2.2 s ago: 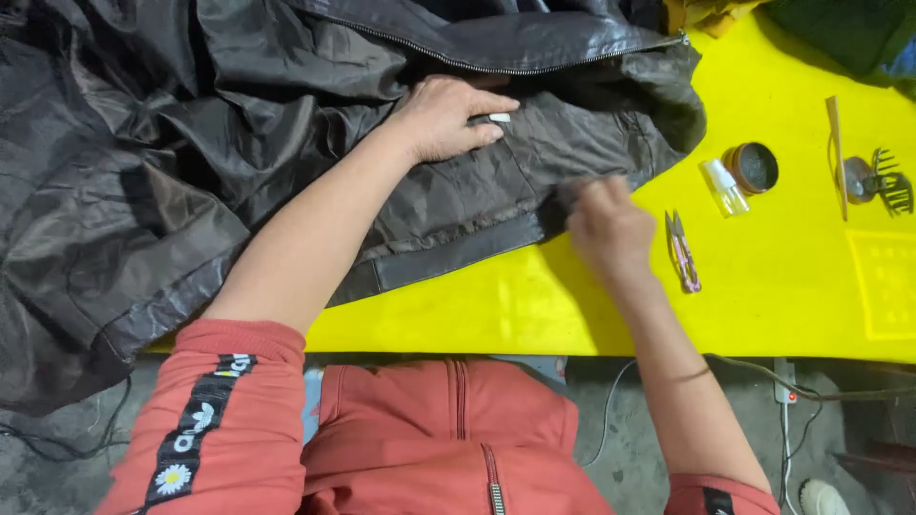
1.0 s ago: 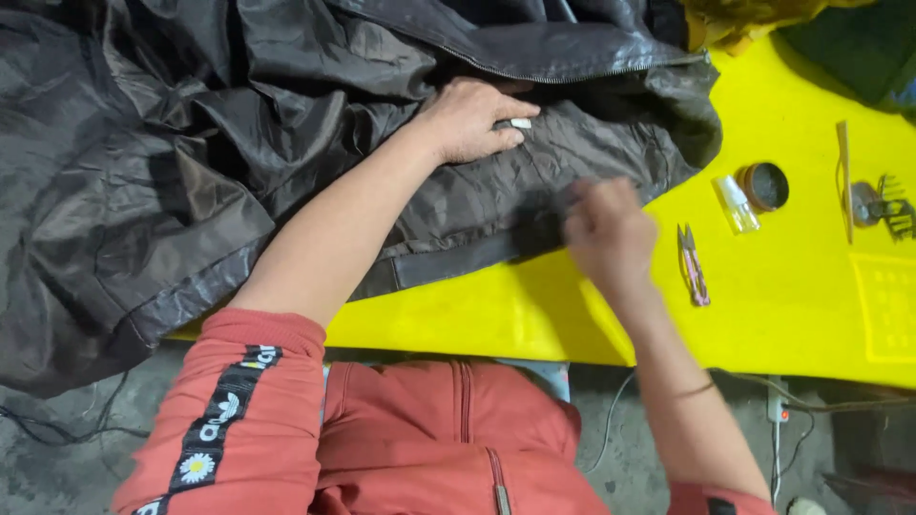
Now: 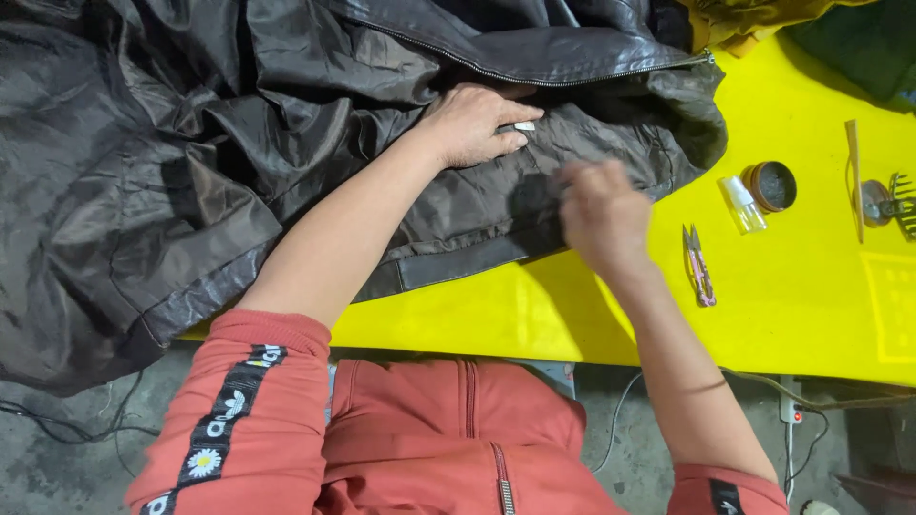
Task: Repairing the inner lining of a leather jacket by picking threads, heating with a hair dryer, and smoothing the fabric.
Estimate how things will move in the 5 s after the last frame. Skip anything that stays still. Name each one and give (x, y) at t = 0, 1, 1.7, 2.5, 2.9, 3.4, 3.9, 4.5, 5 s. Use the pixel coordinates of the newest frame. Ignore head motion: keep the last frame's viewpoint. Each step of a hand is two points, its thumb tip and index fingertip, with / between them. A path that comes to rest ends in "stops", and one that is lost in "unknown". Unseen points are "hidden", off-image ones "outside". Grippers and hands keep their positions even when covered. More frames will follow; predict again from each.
dark leather jacket with lining: (332, 139) (332, 139) (332, 139) (329, 122) (329, 114) (327, 124) (327, 115) stops
small grey cloth dauber: (560, 183) (540, 161) (611, 138) (710, 192) (725, 183) stops
left hand: (520, 140)/(541, 114) (526, 120)/(537, 107) (522, 120)/(532, 111) outside (488, 23)/outside (455, 49)/(419, 56) (482, 46)/(416, 41) (458, 150)/(434, 36) (452, 78)/(440, 81)
right hand: (583, 194)/(563, 176) (559, 180)/(539, 152) (625, 157)/(615, 127) (713, 193)/(724, 176) (532, 102)/(542, 89) (539, 73)/(553, 95) (520, 137)/(535, 130) (592, 48)/(625, 18) (485, 126)/(493, 77)

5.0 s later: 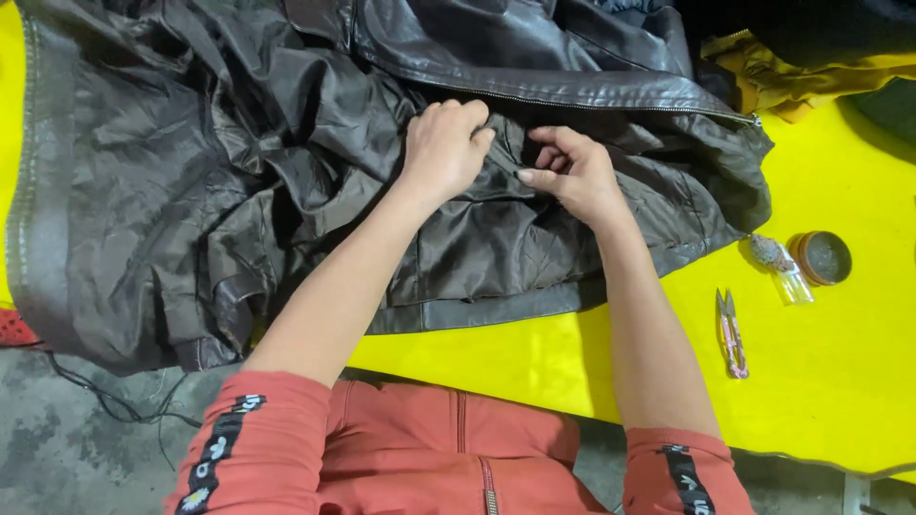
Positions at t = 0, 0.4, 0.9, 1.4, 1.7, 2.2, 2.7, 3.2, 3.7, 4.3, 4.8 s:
left hand: (490, 135)/(479, 137) (476, 103)/(471, 111) (472, 97)/(463, 107) (479, 124)/(470, 92) (471, 122)/(463, 88) (470, 126)/(461, 92) (470, 117)/(458, 72) (556, 179)/(513, 92) (516, 160)/(495, 166) (506, 148)/(499, 151) (501, 138)/(491, 145)
right hand: (518, 179)/(529, 135) (507, 162)/(529, 103) (474, 148)/(505, 105) (499, 142)/(512, 109) (495, 135)/(502, 136) (497, 135)/(506, 135) (505, 151)/(517, 141) (573, 101)/(580, 117) (570, 96)/(581, 119) (551, 151)/(558, 116) (527, 152)/(538, 141)

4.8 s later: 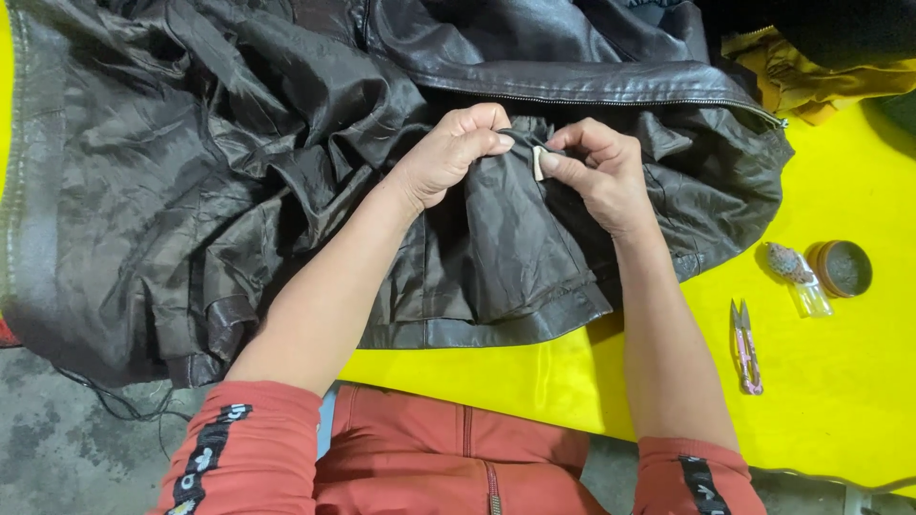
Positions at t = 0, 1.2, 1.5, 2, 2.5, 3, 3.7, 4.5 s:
dark leather jacket with lining: (375, 164) (374, 165) (374, 166) (377, 165) (386, 167) (396, 176) (387, 191) (409, 196)
pink-handled thread snips: (746, 348) (746, 348) (746, 348) (746, 348) (746, 348) (746, 348) (741, 334) (617, 308)
left hand: (511, 143)/(499, 150) (529, 159)/(531, 161) (530, 157)/(532, 163) (529, 166)/(527, 133) (540, 254)/(563, 190) (539, 256)/(564, 192) (547, 228)/(579, 226) (564, 331)/(612, 255)
right hand: (537, 157)/(549, 145) (537, 153)/(541, 147) (533, 160)/(536, 137) (574, 165)/(573, 160) (598, 145)/(606, 140) (536, 287)/(544, 238) (734, 337)/(758, 325) (604, 317)/(607, 286)

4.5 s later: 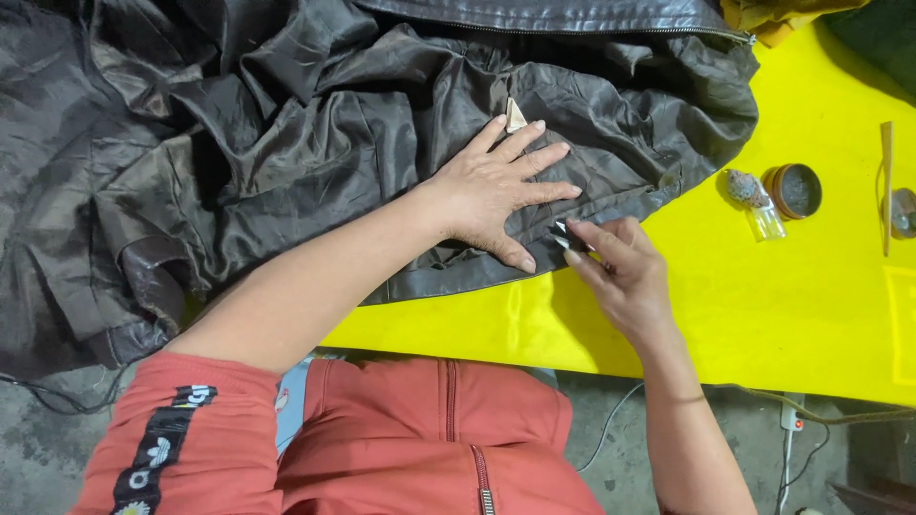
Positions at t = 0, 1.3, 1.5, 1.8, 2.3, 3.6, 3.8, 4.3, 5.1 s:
dark leather jacket with lining: (352, 134) (352, 134) (335, 129) (315, 128) (310, 117) (325, 114) stops
pink-handled thread snips: (584, 243) (595, 261) (608, 247) (605, 263) (584, 182) (570, 205) (572, 206) (580, 197) (613, 187)
left hand: (531, 272)/(577, 189) (603, 249)/(599, 209) (590, 323)/(573, 346) (597, 186)/(556, 212) (519, 169)/(541, 180) (517, 174)/(518, 186) (520, 173)/(519, 183) (531, 181)/(537, 185) (549, 203)/(544, 188)
right hand: (571, 254)/(573, 222) (574, 256)/(588, 235) (589, 233)/(586, 222) (571, 238)/(571, 229) (525, 201)/(532, 167) (548, 221)/(550, 184) (550, 220)/(550, 190) (536, 221)/(549, 174) (562, 177)/(569, 184)

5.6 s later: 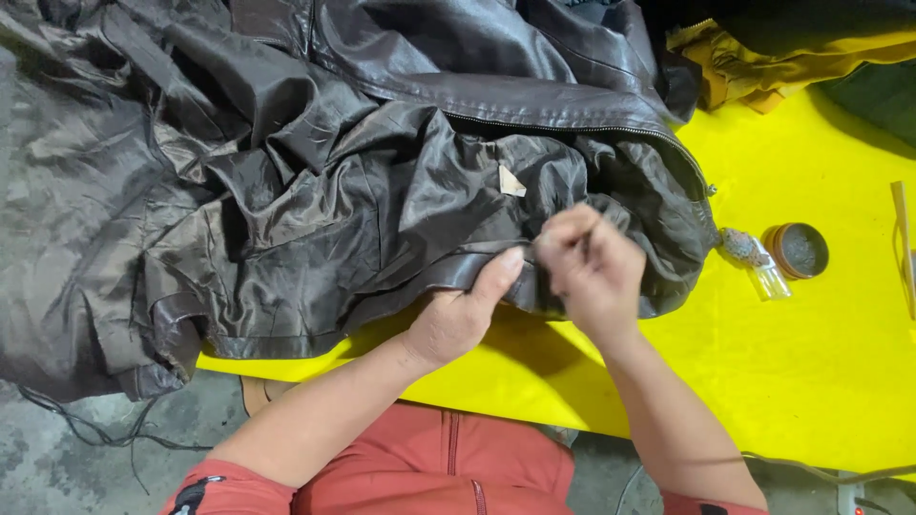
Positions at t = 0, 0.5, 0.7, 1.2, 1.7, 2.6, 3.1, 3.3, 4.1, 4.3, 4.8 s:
pink-handled thread snips: (587, 250) (585, 244) (580, 240) (567, 237) (560, 241) (534, 262) (548, 262) (558, 258) (599, 220) (568, 244) (573, 246)
left hand: (536, 273)/(524, 248) (543, 283)/(551, 272) (510, 277)/(523, 274) (524, 254)/(526, 267) (507, 246)/(511, 258) (497, 228)/(502, 237) (498, 232)/(506, 246) (500, 240)/(512, 251) (522, 271)/(535, 272) (551, 284)/(545, 269) (519, 297)/(529, 304)
right hand: (545, 227)/(555, 262) (543, 247)/(540, 244) (543, 248)/(540, 247) (525, 242)/(524, 238) (522, 247)/(528, 242) (514, 271)/(515, 235) (523, 258)/(521, 241) (559, 240)/(539, 217) (554, 221)/(586, 244) (530, 250)/(532, 227) (526, 241)/(525, 234)

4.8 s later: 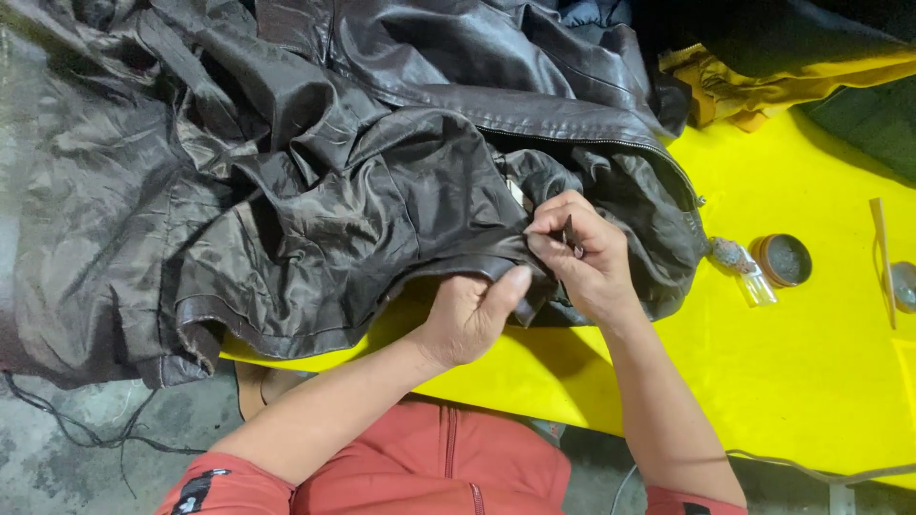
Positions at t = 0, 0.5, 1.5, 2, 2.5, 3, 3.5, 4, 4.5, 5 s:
pink-handled thread snips: (572, 240) (580, 240) (555, 237) (526, 272) (531, 260) (542, 256) (572, 250) (583, 232) (558, 238) (523, 260)
left hand: (521, 291)/(530, 299) (529, 285)/(534, 273) (510, 238)/(513, 251) (483, 220)/(488, 222) (492, 229)/(496, 231) (495, 230)/(500, 242) (551, 273)/(539, 266) (509, 277)/(514, 263) (516, 244)/(511, 235) (482, 234)/(482, 230)
right hand: (529, 235)/(528, 229) (554, 210)/(554, 213) (528, 215)/(527, 212) (506, 280)/(499, 238) (506, 262)/(505, 228) (517, 254)/(515, 233) (524, 247)/(526, 233) (551, 215)/(556, 224) (524, 216)/(529, 220) (524, 270)/(497, 235)

